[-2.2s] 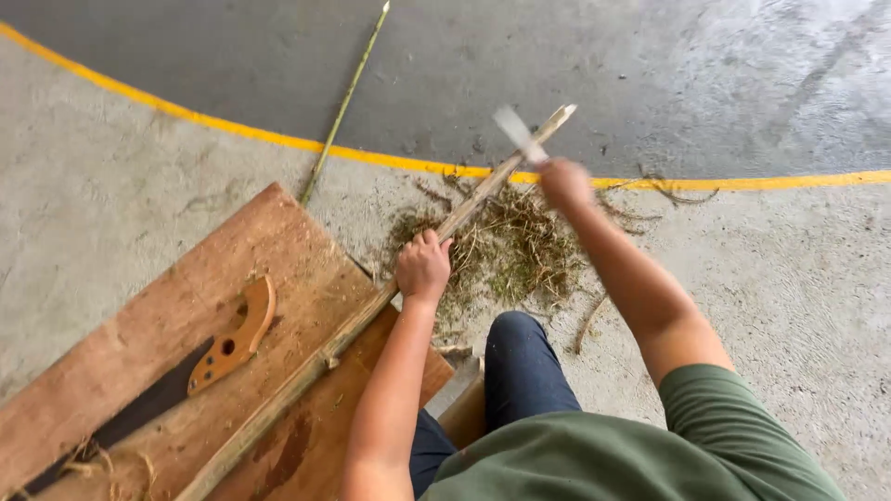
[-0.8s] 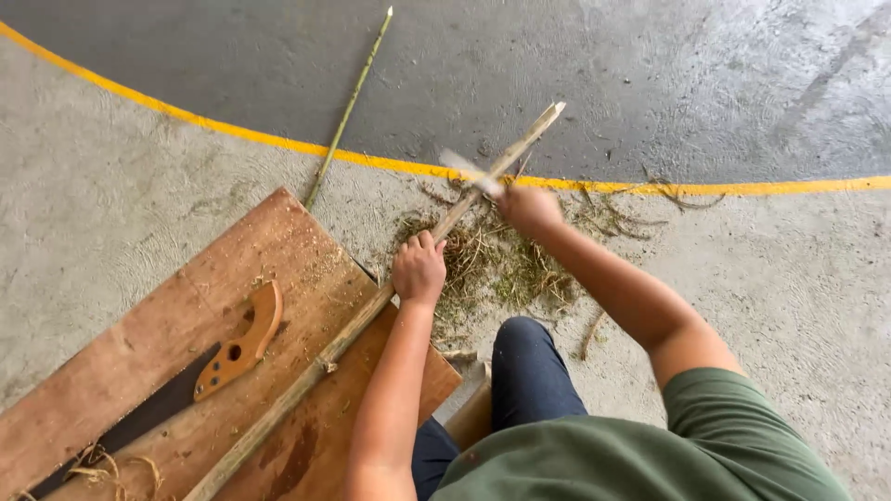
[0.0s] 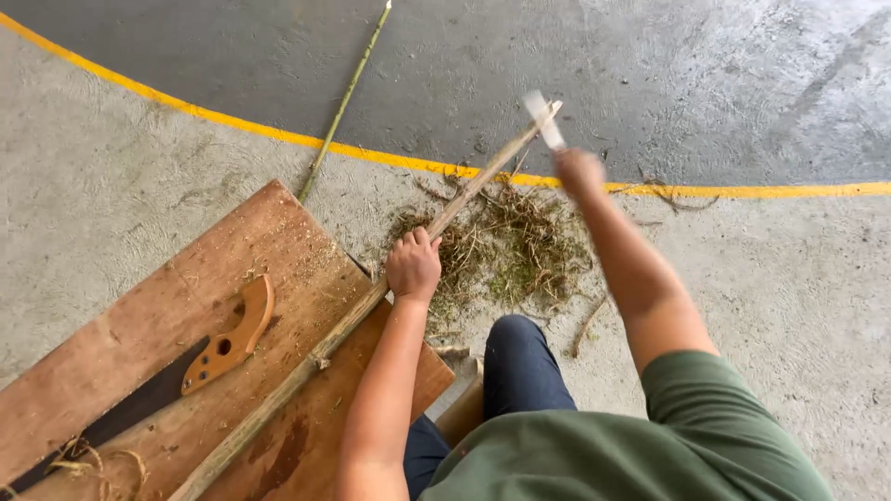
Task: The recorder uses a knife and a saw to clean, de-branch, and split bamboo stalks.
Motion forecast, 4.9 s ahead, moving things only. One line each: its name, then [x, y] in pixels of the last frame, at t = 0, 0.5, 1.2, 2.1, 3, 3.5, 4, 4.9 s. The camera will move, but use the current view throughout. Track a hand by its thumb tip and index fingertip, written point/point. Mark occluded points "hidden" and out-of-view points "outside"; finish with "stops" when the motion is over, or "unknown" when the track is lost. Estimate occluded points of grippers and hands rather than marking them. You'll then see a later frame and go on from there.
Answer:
knife: [548, 128] [532, 133] [482, 170] [534, 134] [480, 180] [564, 122] [490, 191] [479, 208]
left hand: [437, 238]/[420, 238] [436, 235]/[419, 240] [440, 230]/[426, 240] [442, 232]/[429, 242] [439, 225]/[424, 237] [449, 230]/[432, 238] [447, 227]/[433, 242] [457, 226]/[438, 258]
right hand: [555, 152]/[565, 172] [538, 147]/[549, 167] [500, 187]/[508, 211] [535, 169]/[543, 185] [498, 198]/[512, 204] [567, 141]/[572, 161] [508, 212]/[518, 223] [493, 226]/[509, 231]

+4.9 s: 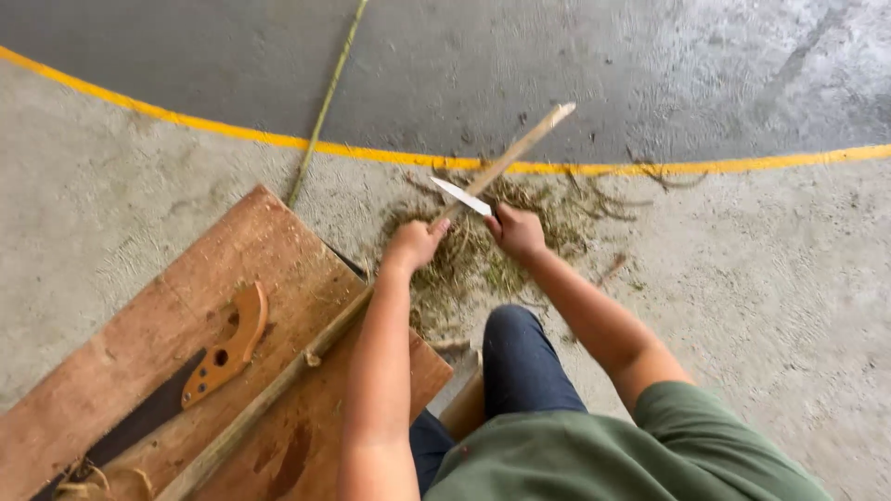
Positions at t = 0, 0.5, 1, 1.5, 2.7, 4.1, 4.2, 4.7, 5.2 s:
knife: [469, 200] [532, 140] [481, 187] [522, 137] [511, 150] [523, 139] [464, 179] [514, 124] [461, 186]
long pale bamboo pole: [331, 333] [327, 328] [324, 329] [328, 328] [319, 333] [313, 322] stops
left hand: [448, 221]/[430, 253] [447, 219]/[428, 249] [444, 220]/[425, 250] [444, 216]/[427, 245] [437, 220]/[419, 250] [420, 227]/[400, 243] stops
right hand: [484, 218]/[501, 222] [540, 167]/[540, 183] [498, 203]/[509, 213] [524, 165]/[532, 177] [519, 180]/[526, 181] [530, 163]/[538, 185] [505, 183]/[512, 202] [521, 153]/[533, 172] [494, 185]/[504, 186]

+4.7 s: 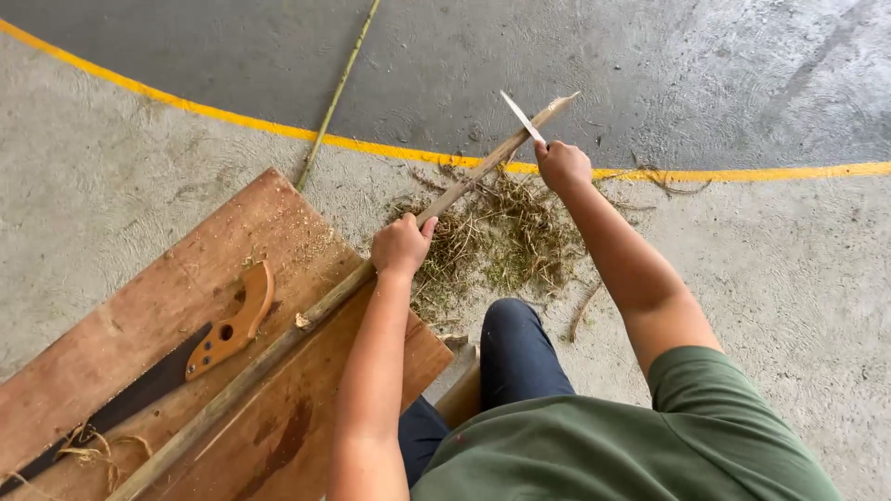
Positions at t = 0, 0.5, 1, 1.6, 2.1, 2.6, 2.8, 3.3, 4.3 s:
knife: [528, 124] [473, 183] [554, 115] [471, 185] [538, 137] [492, 182] [529, 133] [522, 141] [522, 137]
right hand: [534, 152]/[544, 171] [506, 183]/[516, 185] [561, 132]/[570, 151] [503, 194]/[513, 203] [538, 180]/[545, 189] [524, 184]/[533, 192] [548, 158]/[545, 173] [547, 173]/[555, 171] [537, 162]/[543, 169]

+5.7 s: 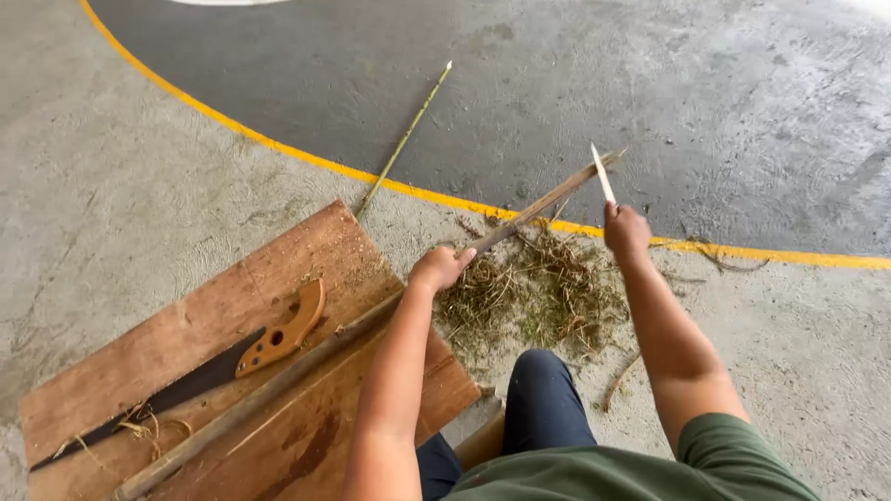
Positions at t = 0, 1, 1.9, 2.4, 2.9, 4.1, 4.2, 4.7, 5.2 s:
knife: [604, 182] [536, 208] [519, 206] [526, 190] [437, 290] [455, 276] [509, 214] [532, 199] [474, 254]
long pale bamboo pole: [356, 327] [369, 323] [370, 324] [372, 318] [366, 338] stops
left hand: [474, 250]/[455, 270] [472, 257]/[450, 270] [471, 256]/[449, 257] [375, 327]/[362, 310] [428, 294]/[414, 287] [432, 291]/[414, 285] [435, 297]/[417, 291] stops
right hand: [607, 201]/[608, 225] [550, 229]/[555, 241] [532, 223]/[546, 229] [537, 210]/[554, 227] [463, 295]/[475, 305] [489, 283]/[495, 277] [529, 250]/[535, 241] [543, 234]/[558, 234] [504, 266]/[511, 277]

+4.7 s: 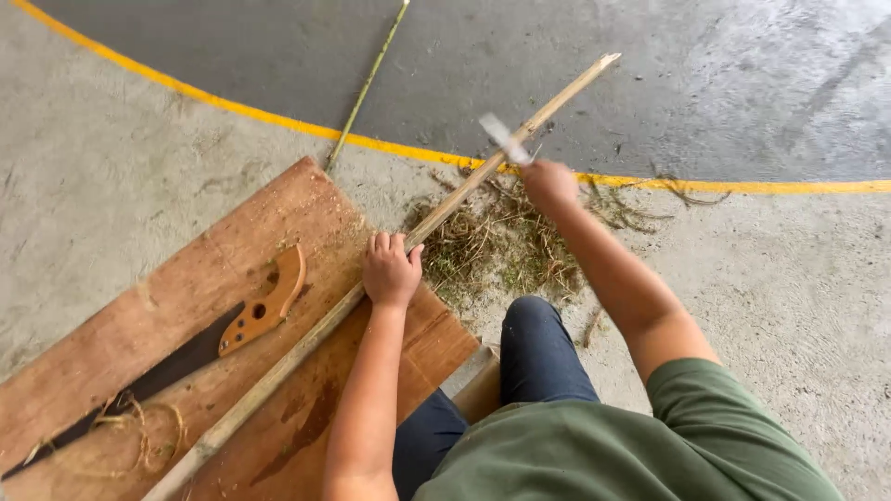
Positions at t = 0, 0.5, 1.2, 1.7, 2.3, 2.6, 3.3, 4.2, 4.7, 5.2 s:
knife: [511, 145] [453, 203] [496, 152] [517, 131] [530, 149] [523, 154] [441, 205] [466, 177] [523, 144] [500, 165]
long pale bamboo pole: [356, 294] [351, 293] [353, 295] [361, 270] [342, 290] [369, 279] [361, 281] [364, 280] [347, 314] [369, 293]
left hand: [420, 243]/[400, 240] [417, 242]/[399, 241] [417, 242]/[399, 240] [414, 228]/[401, 216] [431, 221]/[423, 242] [435, 232]/[423, 237] [420, 238]/[415, 231] [412, 236]/[410, 240] [419, 249]/[415, 251] [429, 246]/[414, 235]
right hand: [523, 180]/[537, 180] [484, 214]/[491, 226] [524, 187]/[528, 181] [525, 150]/[538, 169] [536, 169]/[546, 188] [532, 170]/[540, 188] [483, 208]/[491, 216] [486, 189]/[495, 209] [532, 162]/[540, 181] [509, 173]/[527, 190]

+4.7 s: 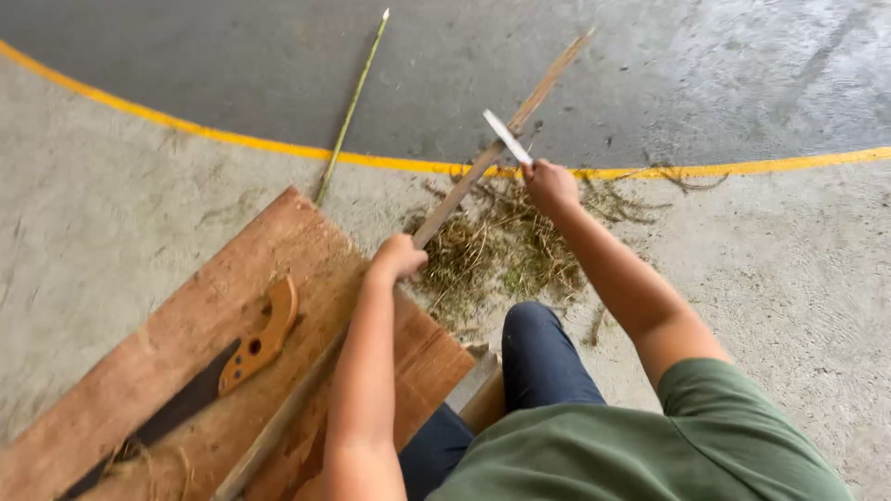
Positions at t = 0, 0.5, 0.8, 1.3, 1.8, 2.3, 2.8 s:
knife: [512, 143] [490, 168] [488, 156] [484, 175] [471, 178] [468, 175] [470, 169]
long pale bamboo pole: [348, 331] [369, 308] [365, 311] [356, 325] [353, 335] [344, 334] [361, 330]
left hand: [415, 260]/[412, 262] [426, 255]/[409, 245] [431, 255]/[407, 248] [421, 260]/[406, 267] [417, 271]/[406, 269] [416, 263]/[409, 258] [356, 359]/[334, 344]
right hand: [523, 161]/[533, 180] [500, 175]/[520, 191] [498, 169]/[521, 192] [495, 207]/[502, 210] [499, 210]/[502, 203] [481, 200]/[496, 210] [483, 183]/[511, 200]

